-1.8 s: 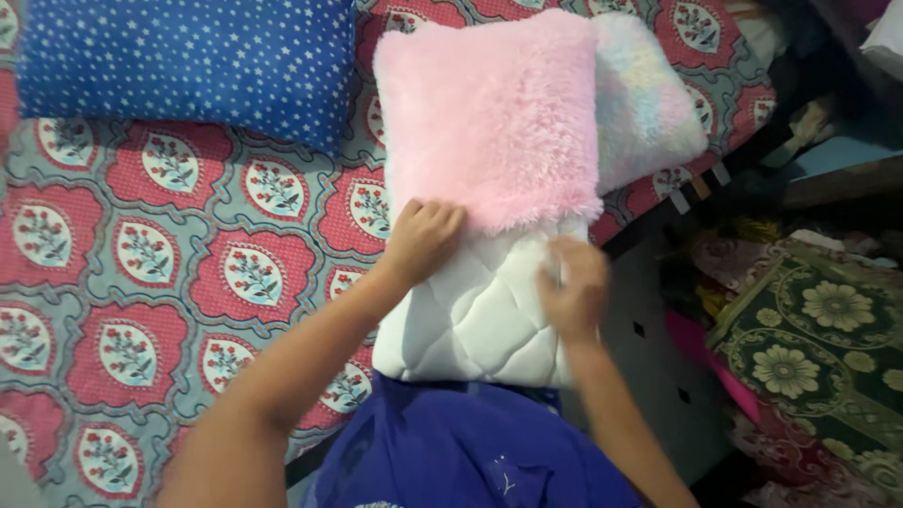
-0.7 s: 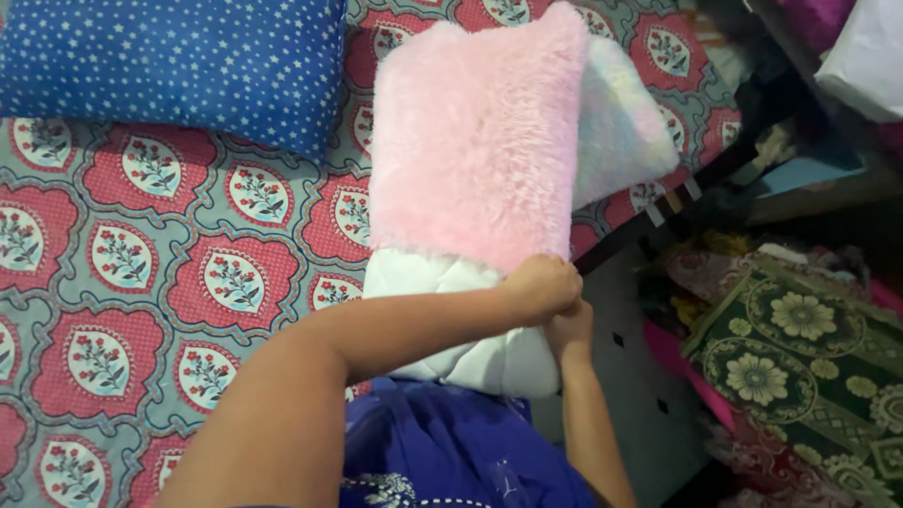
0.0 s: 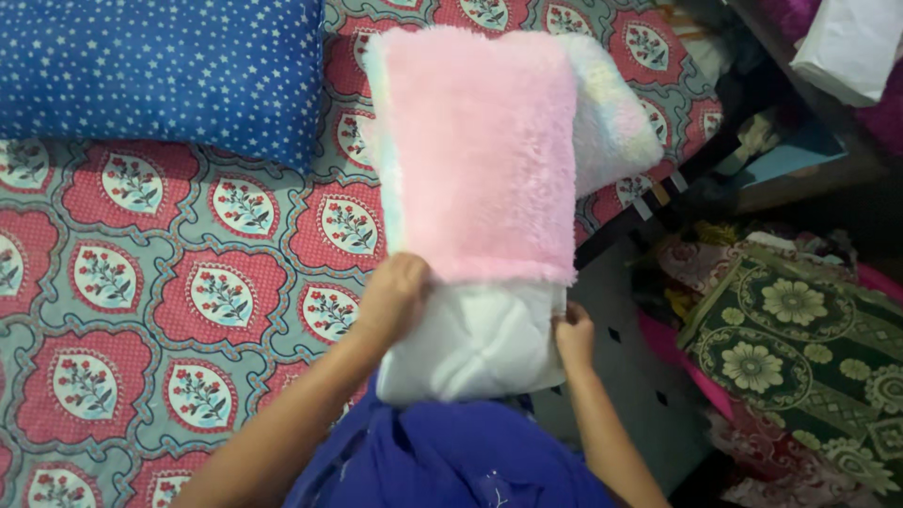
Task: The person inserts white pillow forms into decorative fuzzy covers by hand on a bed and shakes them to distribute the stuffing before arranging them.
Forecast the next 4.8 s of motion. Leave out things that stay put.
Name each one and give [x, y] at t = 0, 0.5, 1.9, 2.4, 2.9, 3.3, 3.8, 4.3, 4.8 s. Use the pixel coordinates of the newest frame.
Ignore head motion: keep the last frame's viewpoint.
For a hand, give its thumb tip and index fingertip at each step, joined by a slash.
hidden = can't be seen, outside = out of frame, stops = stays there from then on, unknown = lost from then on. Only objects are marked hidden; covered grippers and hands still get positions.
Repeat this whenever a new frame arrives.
pink and pastel fuzzy pillow cover: [477, 155] [453, 150] [473, 143] [475, 146] [478, 147] [492, 150] [527, 130] [534, 136] [540, 144]
white quilted pillow form: [474, 339] [462, 332] [470, 322] [468, 324] [440, 308] [468, 331] [478, 322] [500, 360] [510, 371]
left hand: [422, 278]/[421, 268] [374, 261]/[367, 252] [513, 249]/[516, 240] [552, 258]/[549, 245] [553, 295]/[551, 282] [460, 279]/[472, 258] [452, 245]/[447, 228] [494, 268]/[483, 233] [527, 277]/[509, 247]
right hand: [550, 313]/[556, 303] [522, 323]/[520, 303] [532, 315]/[553, 279] [522, 322]/[535, 302] [524, 317]/[531, 308] [536, 319]/[539, 313] [523, 268]/[547, 249] [566, 279]/[585, 262] [589, 279]/[595, 257]

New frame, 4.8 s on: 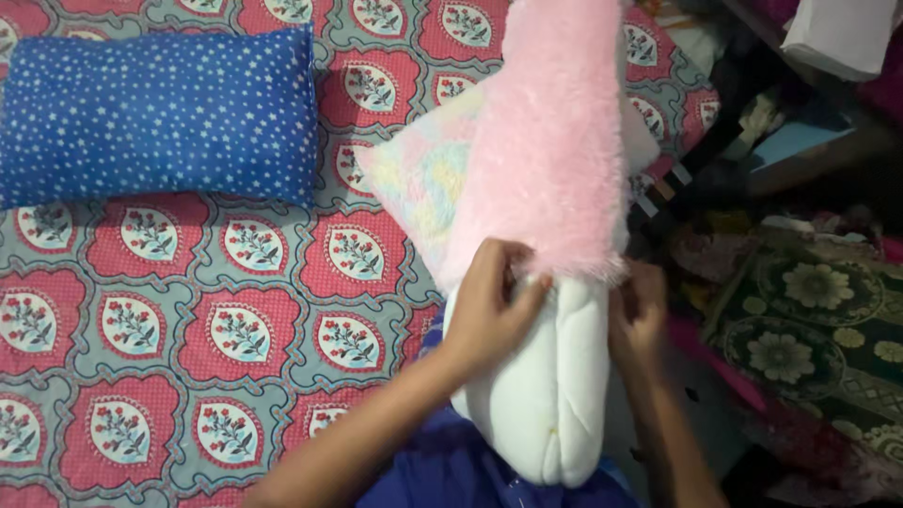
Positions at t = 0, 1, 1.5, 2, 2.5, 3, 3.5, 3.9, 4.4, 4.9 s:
pink and pastel fuzzy pillow cover: [547, 148] [536, 121] [534, 126] [580, 156] [579, 179] [583, 193] [578, 211] [555, 195] [552, 203] [549, 202]
white quilted pillow form: [539, 374] [519, 310] [504, 300] [479, 305] [477, 308] [480, 324] [441, 311] [410, 292] [405, 294] [400, 296]
left hand: [547, 281]/[527, 253] [589, 405]/[567, 271] [584, 376]/[567, 264] [519, 305]/[525, 290] [535, 341]/[515, 272] [493, 260]/[484, 227] [467, 225]/[472, 186] [471, 239]/[434, 201] [447, 238]/[412, 206] [446, 236]/[411, 204]
right hand: [608, 275]/[612, 253] [574, 212]/[578, 196] [545, 225]/[564, 223] [546, 284]/[560, 267] [548, 263]/[544, 247] [526, 306]/[539, 299] [495, 301]/[509, 294] [510, 280]/[510, 277] [549, 228]/[550, 220] [550, 231]/[552, 229]

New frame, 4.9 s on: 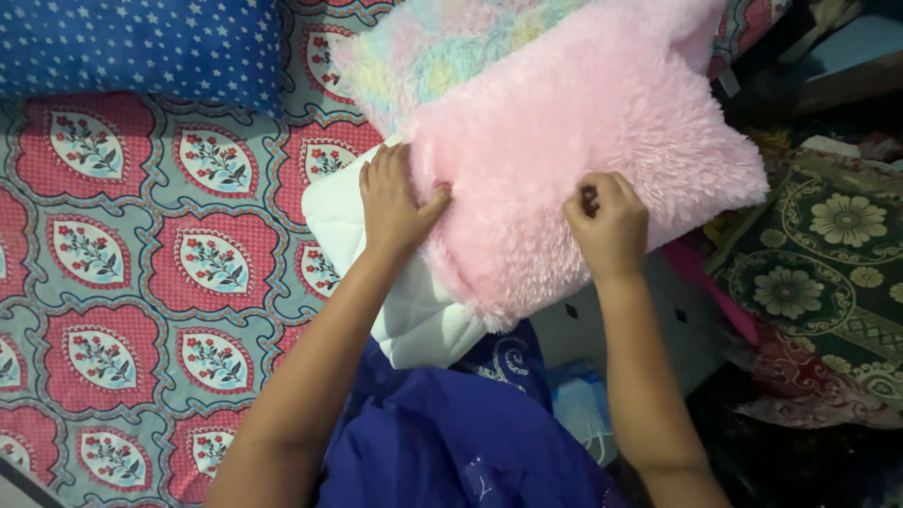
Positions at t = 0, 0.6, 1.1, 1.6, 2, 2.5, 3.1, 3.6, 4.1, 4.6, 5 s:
pink and pastel fuzzy pillow cover: [578, 155] [567, 153] [544, 146] [548, 142] [543, 146] [547, 148] stops
white quilted pillow form: [388, 265] [385, 269] [349, 235] stops
left hand: [446, 189]/[402, 146] [443, 186]/[401, 144] [534, 236]/[551, 187] [538, 244]/[553, 180] [535, 242]/[546, 177] [536, 245]/[545, 181] [537, 245]/[544, 181] [535, 236]/[545, 192] [551, 183]/[563, 175] [554, 207]/[561, 194] [568, 212]/[566, 203]
right hand: [575, 193]/[579, 192] [568, 187]/[574, 173] [571, 186]/[584, 181] [569, 196]/[586, 205] [608, 269]/[605, 255] [566, 193]/[574, 190] [569, 213]/[586, 218] [573, 197]/[578, 194] [580, 201]/[581, 199] [582, 203]/[585, 199] [575, 204]/[581, 204]

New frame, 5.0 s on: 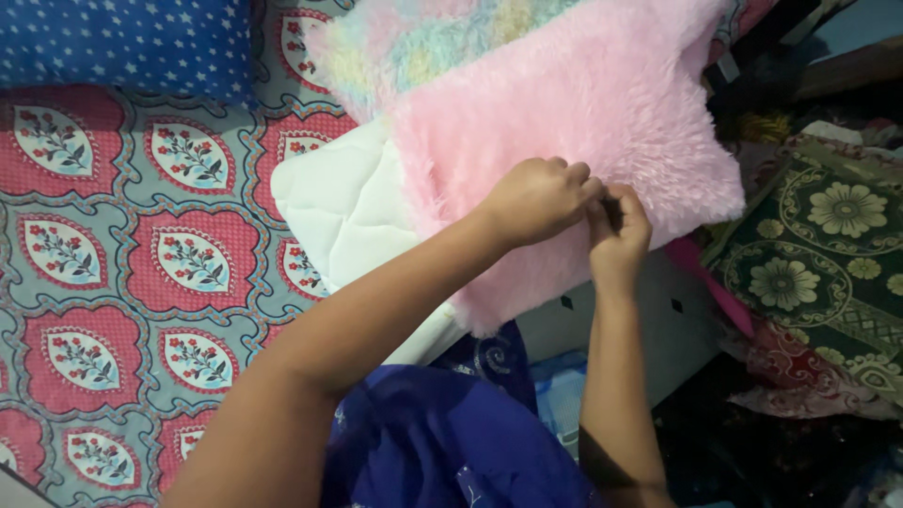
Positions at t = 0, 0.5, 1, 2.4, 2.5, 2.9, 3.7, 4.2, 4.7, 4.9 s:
left hand: [581, 204]/[580, 196] [578, 199]/[564, 199] [579, 189]/[551, 195] [531, 206]/[542, 205] [550, 198]/[558, 194] [583, 197]/[585, 184] [573, 188]/[574, 187] [572, 196]/[574, 189] stops
right hand: [587, 197]/[594, 197] [584, 202]/[585, 196] [579, 197]/[587, 195] [588, 196]/[592, 190] [589, 194]/[596, 190] [598, 192]/[599, 186] [582, 193]/[590, 186] [579, 195]/[588, 196] [605, 189]/[609, 187] [738, 156]/[738, 162]

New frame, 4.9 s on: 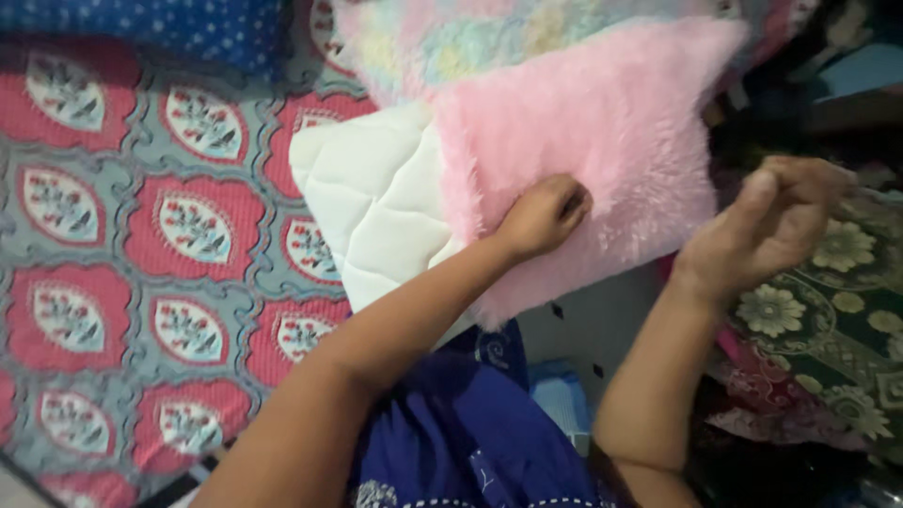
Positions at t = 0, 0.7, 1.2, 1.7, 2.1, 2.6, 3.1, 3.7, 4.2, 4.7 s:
pink and pastel fuzzy pillow cover: [578, 162] [578, 154] [601, 113] outside outside outside outside outside outside outside
white quilted pillow form: [378, 212] [390, 230] [414, 195] [360, 137] [312, 144] [264, 103] [228, 98] [199, 113] [129, 99] [216, 123]
left hand: [584, 210]/[580, 206] [419, 116]/[406, 72] [488, 100]/[465, 49] [479, 48]/[481, 24] [486, 127]/[482, 108] [307, 191]/[313, 111] [357, 226]/[309, 121] [303, 218]/[271, 105] [254, 77]/[230, 39] [277, 24]/[280, 32]
right hand: [754, 186]/[753, 192] [622, 225]/[650, 221] [563, 202]/[580, 191] [532, 75]/[545, 58] [480, 154]/[518, 128] [458, 92]/[458, 69] [418, 68]/[409, 53] [386, 96]/[363, 79] outside outside

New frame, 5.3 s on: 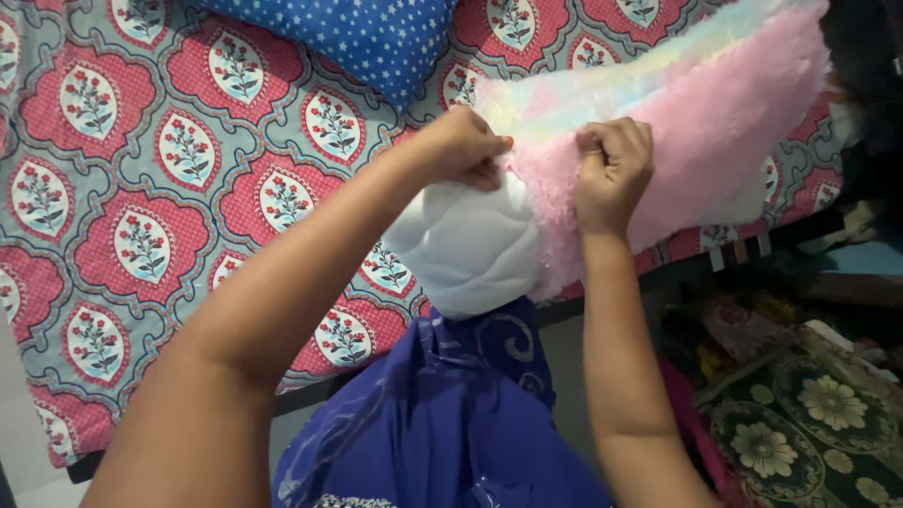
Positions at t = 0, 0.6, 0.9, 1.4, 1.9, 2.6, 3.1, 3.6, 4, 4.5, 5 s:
pink and pastel fuzzy pillow cover: [670, 134] [672, 127] [674, 125] [678, 146] [665, 144] [661, 129] [641, 2] [636, 52] [642, 79] [645, 98] [688, 70]
white quilted pillow form: [466, 243] [468, 249] [469, 255] [475, 250] [487, 259] [518, 286] [682, 234] [663, 226] [644, 262] [599, 274] [714, 234]
left hand: [511, 147]/[497, 165] [501, 180]/[515, 169] [510, 199]/[516, 188] [492, 176]/[489, 174] [490, 194]/[500, 200] [540, 249]/[551, 245] [532, 123]/[507, 118] [632, 111]/[650, 94] [689, 157]/[677, 154] [483, 186]/[478, 158] [569, 123]/[566, 118]
right hand: [581, 132]/[583, 139] [587, 142]/[590, 148] [587, 134]/[590, 142] [618, 170]/[617, 170] [536, 229]/[561, 210] [620, 213]/[609, 207] [803, 165]/[808, 151] [768, 179]/[758, 158] [725, 175]/[737, 148] [728, 239]/[733, 219] [779, 333]/[801, 245]

